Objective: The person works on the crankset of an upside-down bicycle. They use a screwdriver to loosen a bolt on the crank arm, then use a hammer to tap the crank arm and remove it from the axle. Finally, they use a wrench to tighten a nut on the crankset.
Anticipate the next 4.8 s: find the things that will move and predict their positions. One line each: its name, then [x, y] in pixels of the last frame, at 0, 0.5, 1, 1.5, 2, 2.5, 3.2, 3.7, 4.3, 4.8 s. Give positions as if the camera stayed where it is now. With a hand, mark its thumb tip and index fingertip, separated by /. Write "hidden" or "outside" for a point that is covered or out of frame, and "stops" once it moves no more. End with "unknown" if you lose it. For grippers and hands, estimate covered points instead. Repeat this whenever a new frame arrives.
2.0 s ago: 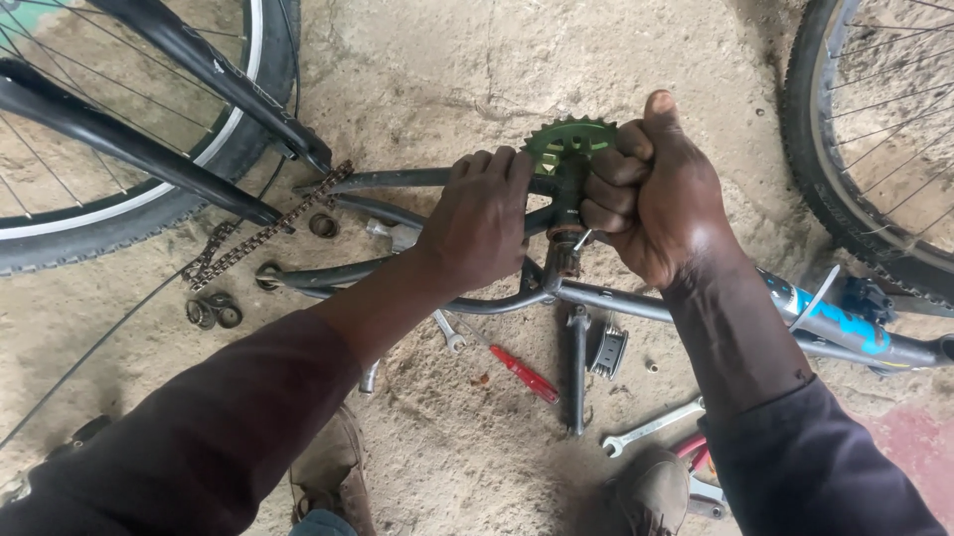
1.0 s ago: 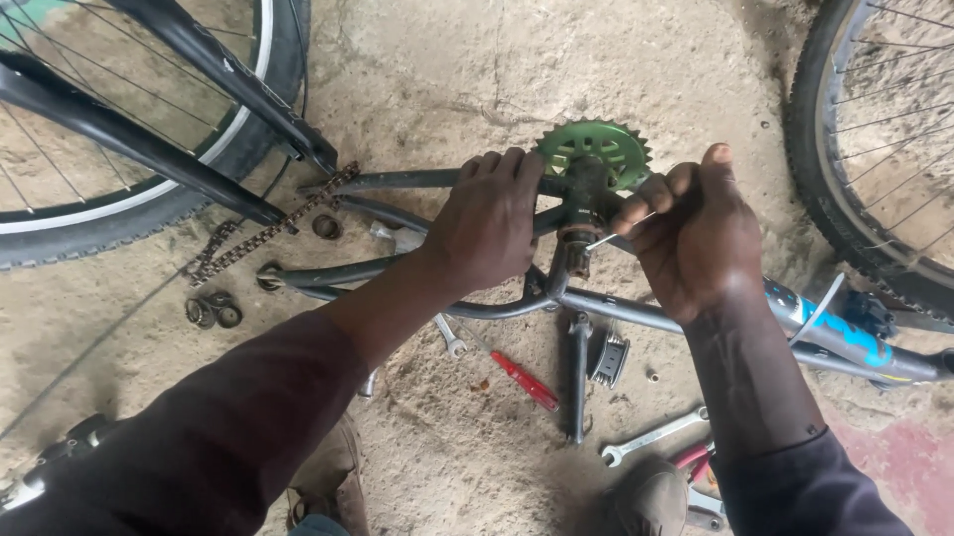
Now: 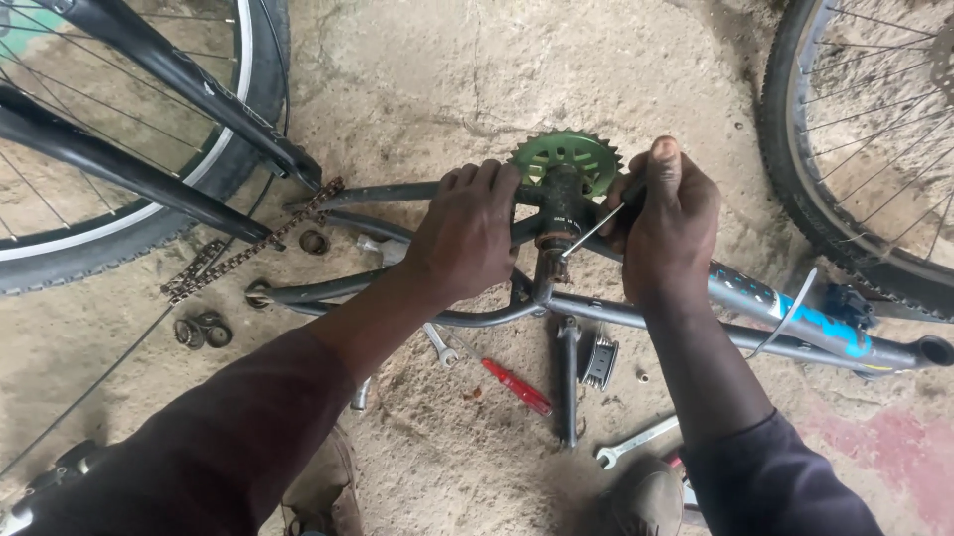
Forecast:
black-handled screwdriver: [616, 210] [594, 203] [594, 207] [645, 221] [647, 193] [633, 200] [578, 217] [575, 216] [601, 207] [572, 196]
right hand: [674, 143]/[629, 172] [634, 123]/[598, 181] [636, 120]/[594, 176] [715, 184]/[659, 208] [699, 152]/[667, 161] [695, 166]/[650, 176] [627, 123]/[605, 156] [622, 116]/[596, 149] [649, 176]/[613, 182] [601, 118]/[580, 150]

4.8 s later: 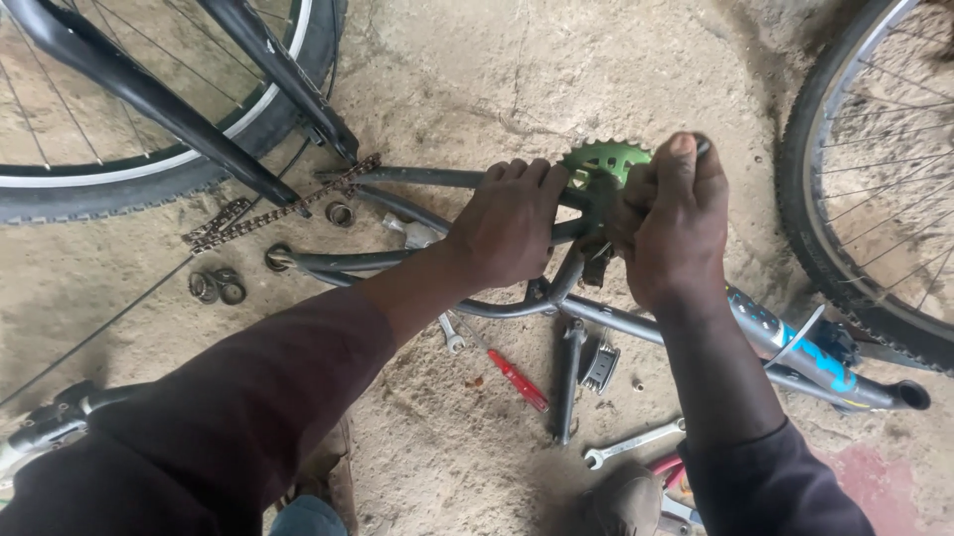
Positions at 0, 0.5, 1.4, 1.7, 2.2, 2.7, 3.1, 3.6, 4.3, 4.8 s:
black-handled screwdriver: [647, 208] [630, 231] [744, 256] [747, 255] [748, 257] [699, 247] [705, 239] [743, 249] [690, 327] [667, 340]
right hand: [693, 137]/[666, 164] [706, 148]/[678, 182] [839, 258]/[762, 258] [841, 259]/[767, 256] [847, 254]/[773, 253] [782, 213]/[733, 229] [781, 198]/[737, 222] [847, 247]/[770, 251] [685, 331]/[684, 310] [654, 346]/[649, 317]

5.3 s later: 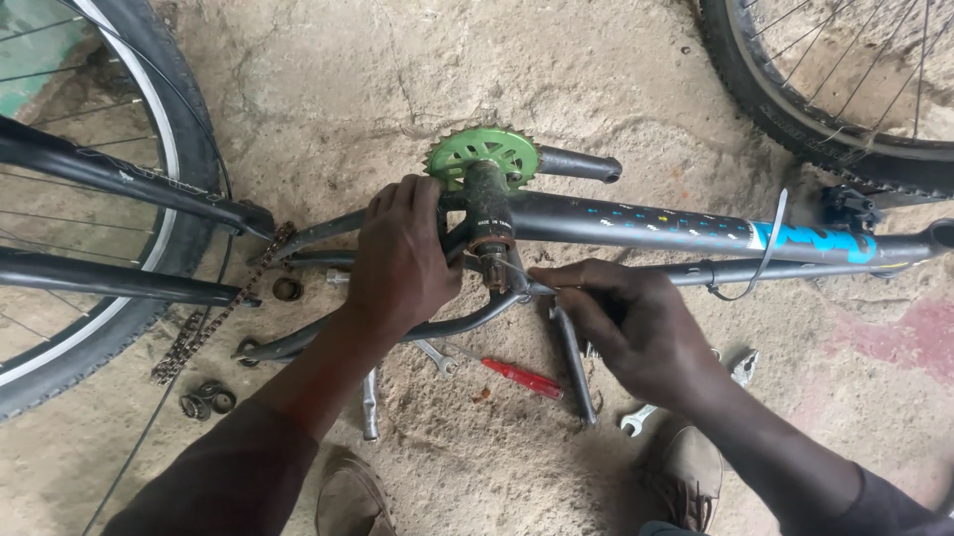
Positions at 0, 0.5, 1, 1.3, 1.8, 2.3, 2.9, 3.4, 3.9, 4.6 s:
black-handled screwdriver: [569, 296] [585, 305] [593, 277] [592, 277] [580, 250] [573, 237] [561, 272] [624, 215] [553, 219] [595, 188]
grey bicycle frame with green chainring: [489, 211] [498, 211] [493, 213] [490, 213] [492, 204] [486, 203] [490, 201] [492, 188] [502, 198] [500, 197]
right hand: [564, 299]/[536, 293] [587, 307]/[581, 309] [579, 285]/[578, 286] [584, 282]/[587, 287] [566, 252]/[570, 246] [518, 247]/[555, 242] [511, 336]/[530, 324] [559, 238]/[589, 223] [509, 240]/[535, 223] [583, 215]/[599, 173]

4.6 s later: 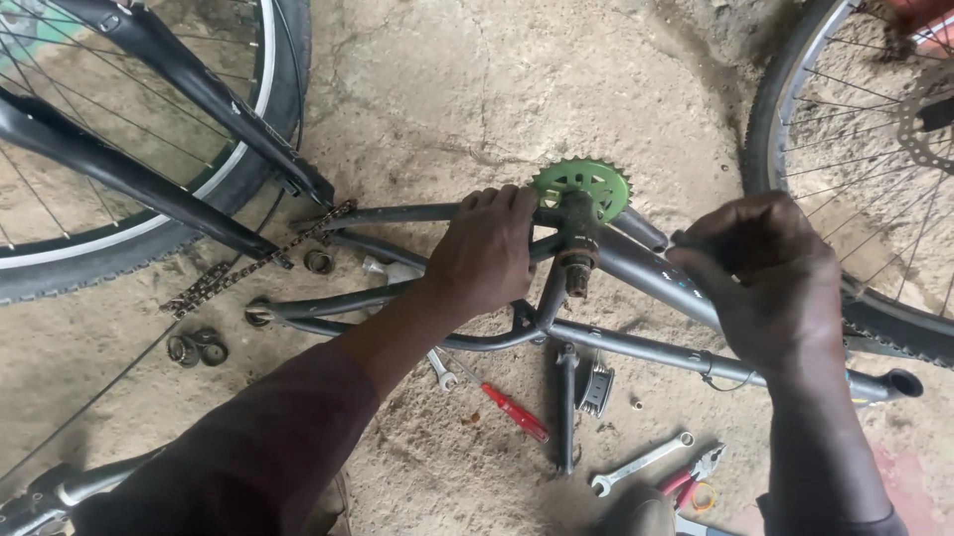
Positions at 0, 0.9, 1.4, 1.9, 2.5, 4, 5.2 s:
black-handled screwdriver: [695, 246] [687, 251] [682, 251] [688, 247] [691, 232] [620, 197] [576, 204]
grey bicycle frame with green chainring: [578, 232] [572, 231] [573, 230] [572, 228] [574, 227] [563, 230] [555, 240]
right hand: [674, 265]/[704, 234] [736, 206]/[695, 208] [718, 207]/[680, 214] [724, 206]/[682, 215] [741, 190]/[707, 154] [667, 161]/[608, 180] [594, 141]/[566, 180]

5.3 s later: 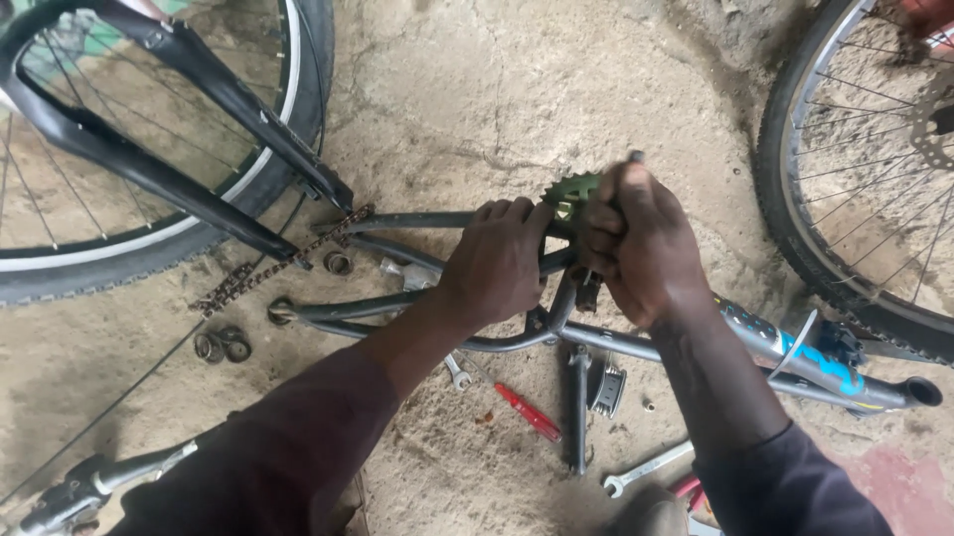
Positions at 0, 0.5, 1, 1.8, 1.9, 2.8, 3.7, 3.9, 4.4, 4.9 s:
black-handled screwdriver: [611, 216] [687, 234] [656, 260] [691, 285] [682, 315] [641, 359] [584, 336] [573, 333] [573, 339] [600, 341]
right hand: [647, 161]/[608, 191] [751, 211]/[700, 214] [717, 227]/[686, 240] [711, 285]/[684, 283] [684, 320]/[675, 307] [649, 358]/[613, 381] [591, 350]/[557, 365] [579, 340]/[548, 352] [581, 342]/[546, 369] [604, 340]/[592, 374]

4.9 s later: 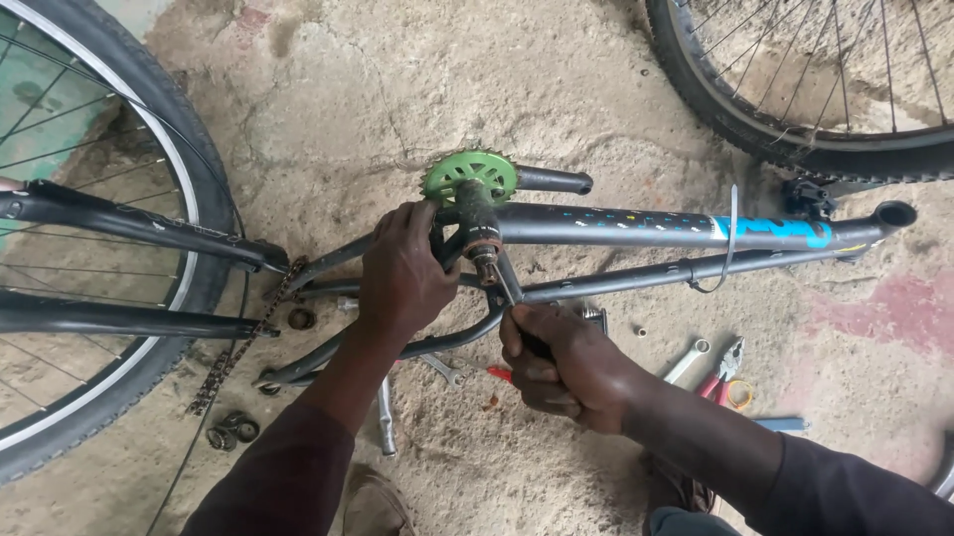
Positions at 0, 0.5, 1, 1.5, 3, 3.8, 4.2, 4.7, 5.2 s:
black-handled screwdriver: [516, 310] [489, 314] [507, 283] [506, 276] stops
right hand: [521, 306]/[517, 345] [487, 297]/[475, 328] [501, 293]/[497, 303] [512, 260]/[511, 317] [505, 262]/[486, 300] [470, 270]/[505, 301] [466, 277]/[524, 299] stops

